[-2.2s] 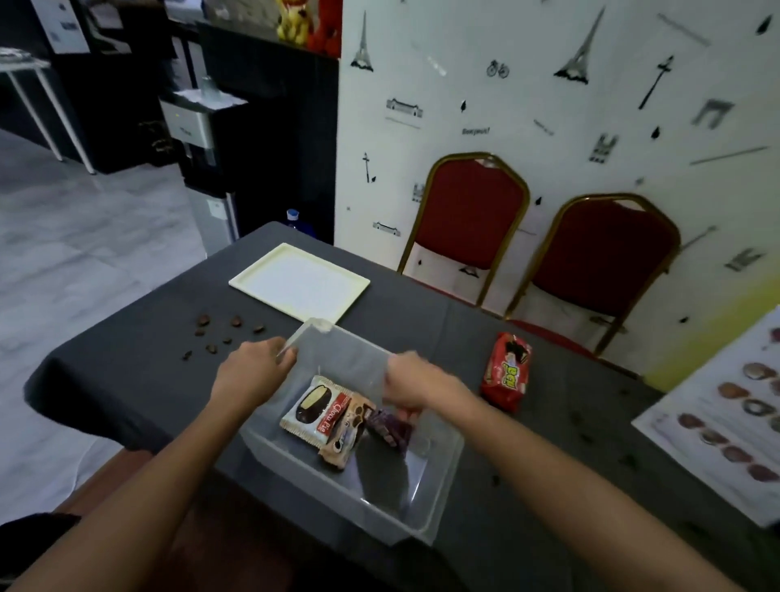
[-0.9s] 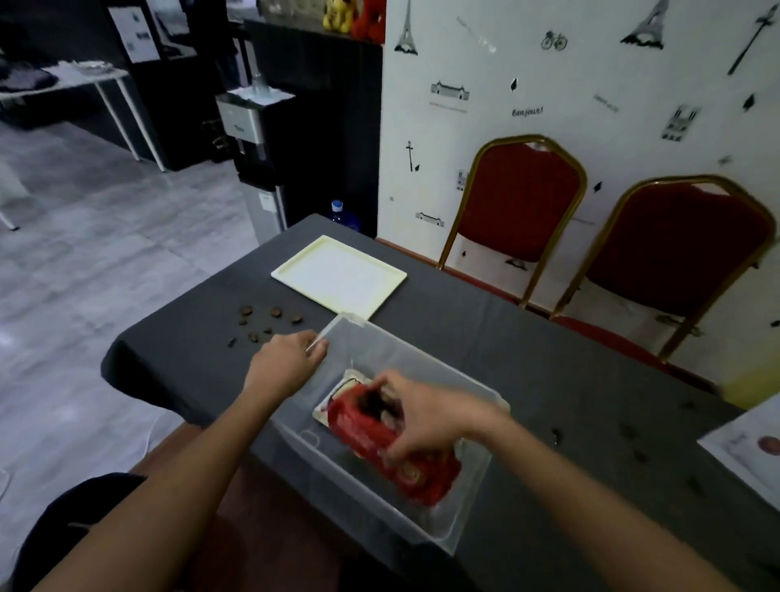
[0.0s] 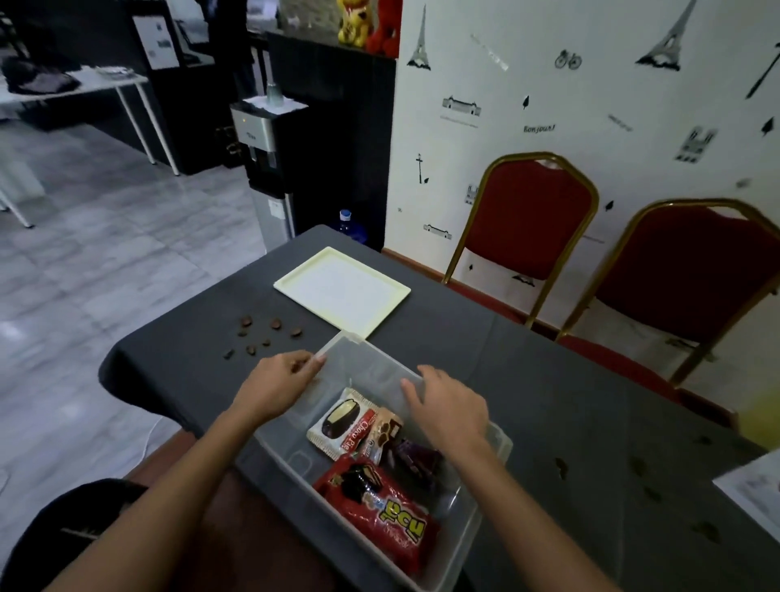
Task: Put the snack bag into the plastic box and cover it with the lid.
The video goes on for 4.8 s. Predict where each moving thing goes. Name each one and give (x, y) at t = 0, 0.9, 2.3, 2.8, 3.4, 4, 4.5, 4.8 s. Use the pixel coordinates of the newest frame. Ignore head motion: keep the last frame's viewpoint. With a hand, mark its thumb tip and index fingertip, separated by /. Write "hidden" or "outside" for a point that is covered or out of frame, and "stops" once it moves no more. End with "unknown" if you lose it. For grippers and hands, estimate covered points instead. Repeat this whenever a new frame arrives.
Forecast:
clear plastic box: (380, 464) (373, 473) (373, 473) (373, 473) (373, 502) (365, 506) (374, 488) (359, 346)
white box lid: (341, 292) (330, 276) (375, 443) (376, 439) (382, 461) (377, 464) (384, 446) (373, 304)
left hand: (322, 353)/(321, 370) (339, 325)/(349, 315) (306, 359)/(303, 364) (310, 357)/(308, 360) (292, 399)/(286, 394) (358, 380)/(373, 350) (309, 377)/(306, 369) (304, 265)/(308, 248)
right hand: (405, 377)/(418, 367) (429, 348)/(443, 353) (490, 460)/(500, 455) (487, 461)/(520, 433) (501, 456)/(524, 417) (445, 418)/(453, 384) (489, 450)/(491, 468) (458, 329)/(460, 323)

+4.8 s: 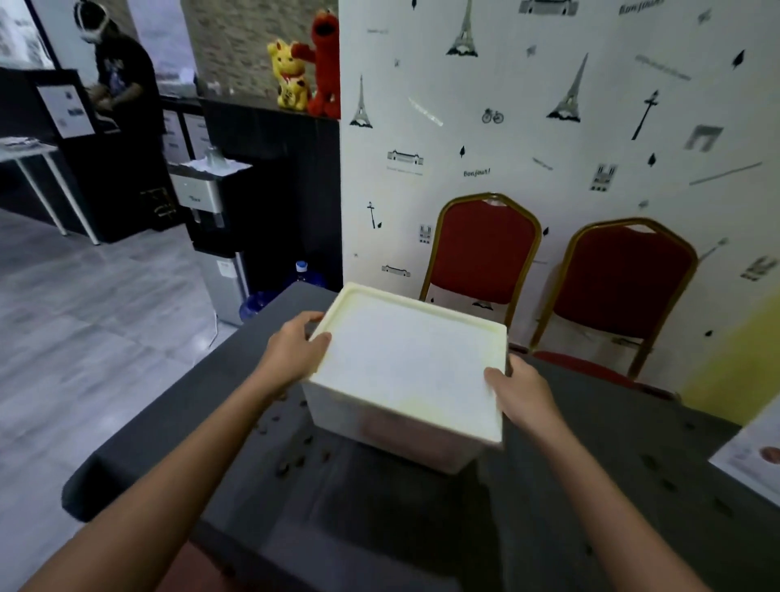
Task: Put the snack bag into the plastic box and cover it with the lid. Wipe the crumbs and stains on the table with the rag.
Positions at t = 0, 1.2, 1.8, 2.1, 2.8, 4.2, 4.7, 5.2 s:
clear plastic box: (402, 403) (328, 315) (343, 323) stops
white box lid: (411, 359) (333, 282) (343, 289) stops
black rag: hidden hidden outside outside outside outside outside (438, 507)
left hand: (326, 330)/(324, 312) (335, 293)/(331, 276) (467, 415)/(471, 380) outside/(682, 568) outside outside (598, 554)/(594, 524) (218, 467)/(202, 444)
right hand: (490, 368)/(487, 362) (378, 308)/(402, 296) (546, 440)/(584, 432) outside unknown

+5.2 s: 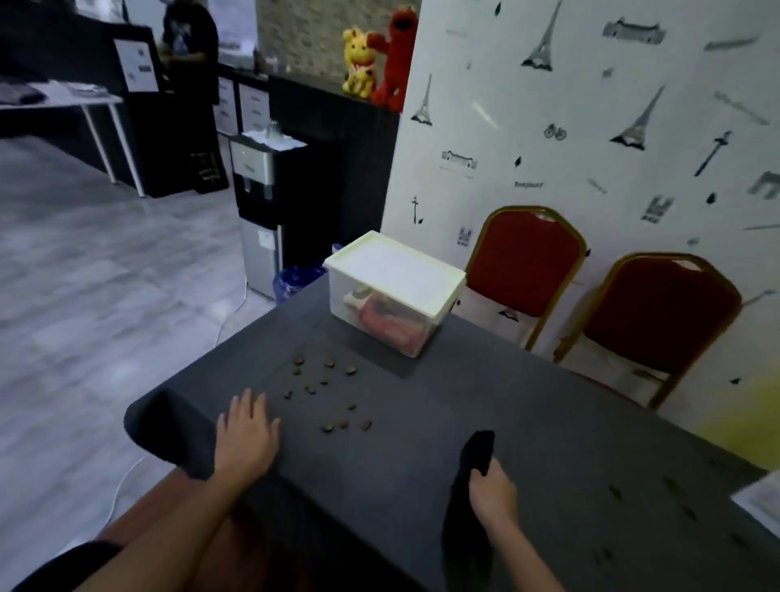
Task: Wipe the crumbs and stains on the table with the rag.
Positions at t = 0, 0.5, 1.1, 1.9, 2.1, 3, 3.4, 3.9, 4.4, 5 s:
black rag: (470, 488) (326, 420) (372, 366) (287, 357) (273, 395) (401, 392) stops
black trash bin: (67, 568) (67, 568) (67, 568) (67, 568) (67, 568) (67, 568) (67, 568) (67, 568) outside (22, 571)
brown crumbs: (325, 393) (309, 385) (304, 378) (290, 391) (281, 407) (284, 401) stops
left hand: (275, 416)/(260, 393) (244, 405)/(224, 377) (241, 406)/(221, 377) (242, 410)/(222, 381) (242, 411)/(222, 380) (134, 489)/(119, 459) outside outside outside outside
right hand: (479, 471)/(490, 457) (323, 396)/(341, 385) (367, 361)/(368, 347) (300, 342)/(287, 329) (291, 370)/(266, 364) (258, 377)/(271, 352) (67, 516)/(59, 488) (80, 562)/(83, 547) (140, 568)/(135, 572) (129, 506)/(107, 503)

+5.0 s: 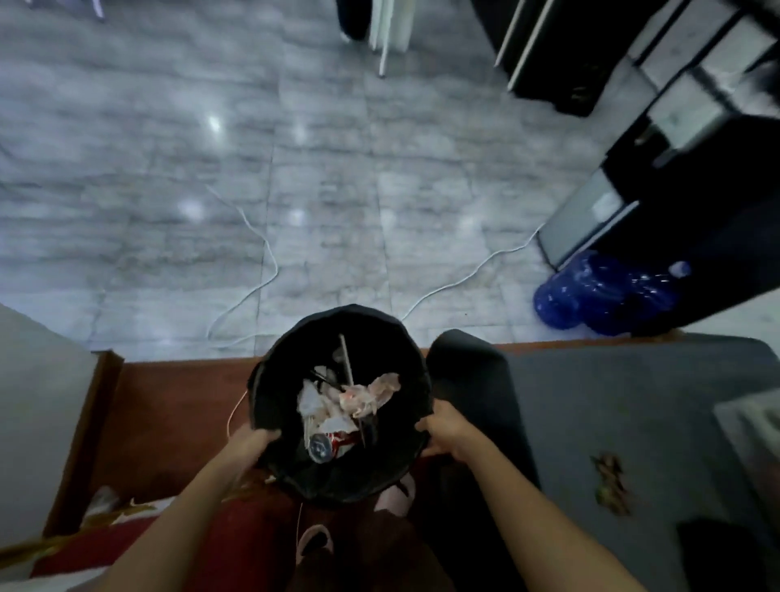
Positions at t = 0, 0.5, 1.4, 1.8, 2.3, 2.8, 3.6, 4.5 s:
black rag: (725, 555) (725, 555) (515, 460) (653, 454) (684, 514) stops
black trash bin: (342, 403) (402, 463) (421, 497) (418, 494) (405, 490) (341, 458) (323, 400) (331, 429)
left hand: (281, 431)/(278, 424) (333, 481)/(338, 440) (351, 522)/(354, 479) (345, 515)/(350, 470) (348, 482)/(336, 442) (268, 487)/(266, 446) (288, 413)/(281, 411) (470, 395)/(487, 355)
right hand: (420, 429)/(407, 408) (693, 519)/(720, 498) (531, 498)/(522, 456) (680, 498)/(686, 461) (566, 466)/(562, 428) (417, 448)/(418, 442) (356, 395)/(365, 393) (549, 399)/(561, 358)

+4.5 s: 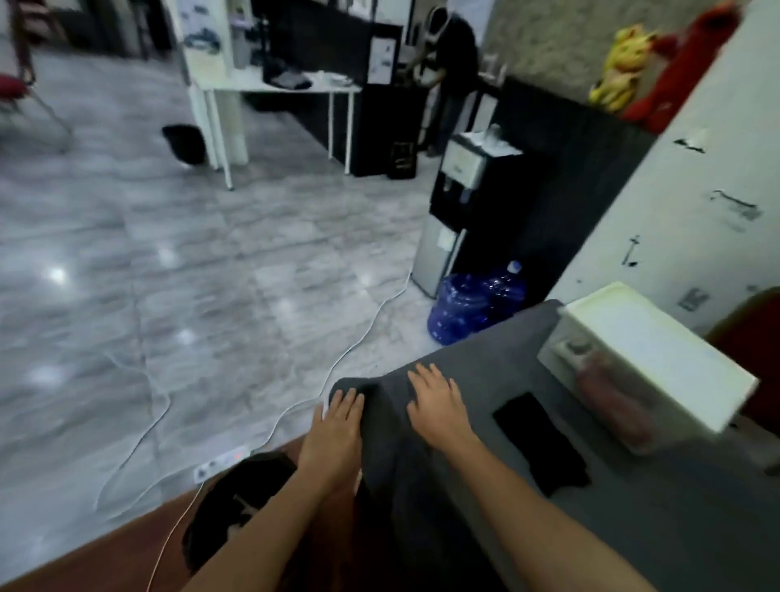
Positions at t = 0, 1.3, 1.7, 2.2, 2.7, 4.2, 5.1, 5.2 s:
black rag: (541, 443) outside outside outside outside outside outside outside
left hand: (354, 424)/(358, 387) outside/(652, 585) outside outside outside outside outside outside
right hand: (413, 399)/(413, 365) outside outside outside outside outside outside outside

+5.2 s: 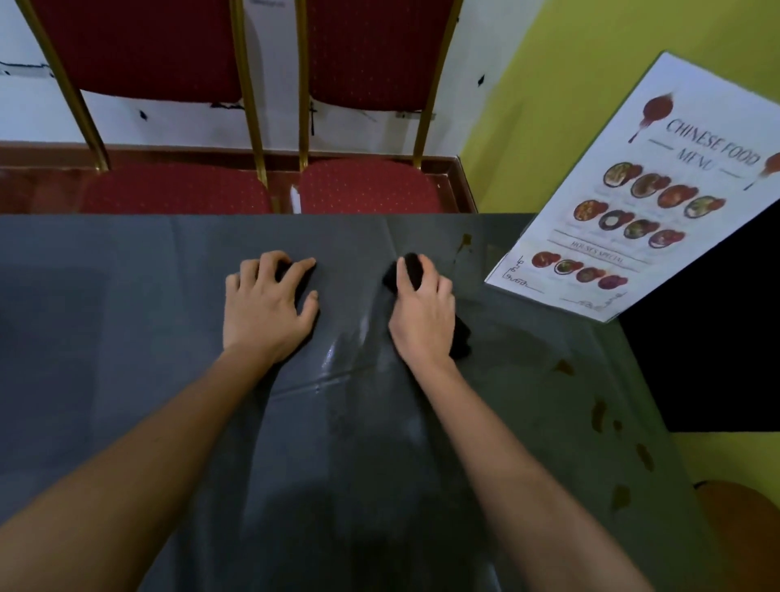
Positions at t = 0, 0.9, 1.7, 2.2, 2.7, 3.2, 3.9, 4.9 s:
black rag: (420, 299) (450, 242) (431, 262) (443, 325) (520, 393) (604, 465) (595, 539) (578, 410)
left hand: (312, 293)/(305, 263) (312, 293)/(300, 258) (294, 302)/(280, 261) (306, 418)/(284, 370) (358, 507)/(315, 443) (478, 490)/(458, 436) (525, 490)/(502, 431) (492, 410)/(474, 364)
right hand: (409, 299)/(409, 260) (438, 232)/(463, 206) (425, 259)/(423, 223) (435, 320)/(434, 276) (508, 395)/(503, 346) (591, 467)/(588, 417) (591, 559)/(576, 508) (584, 421)/(572, 377)

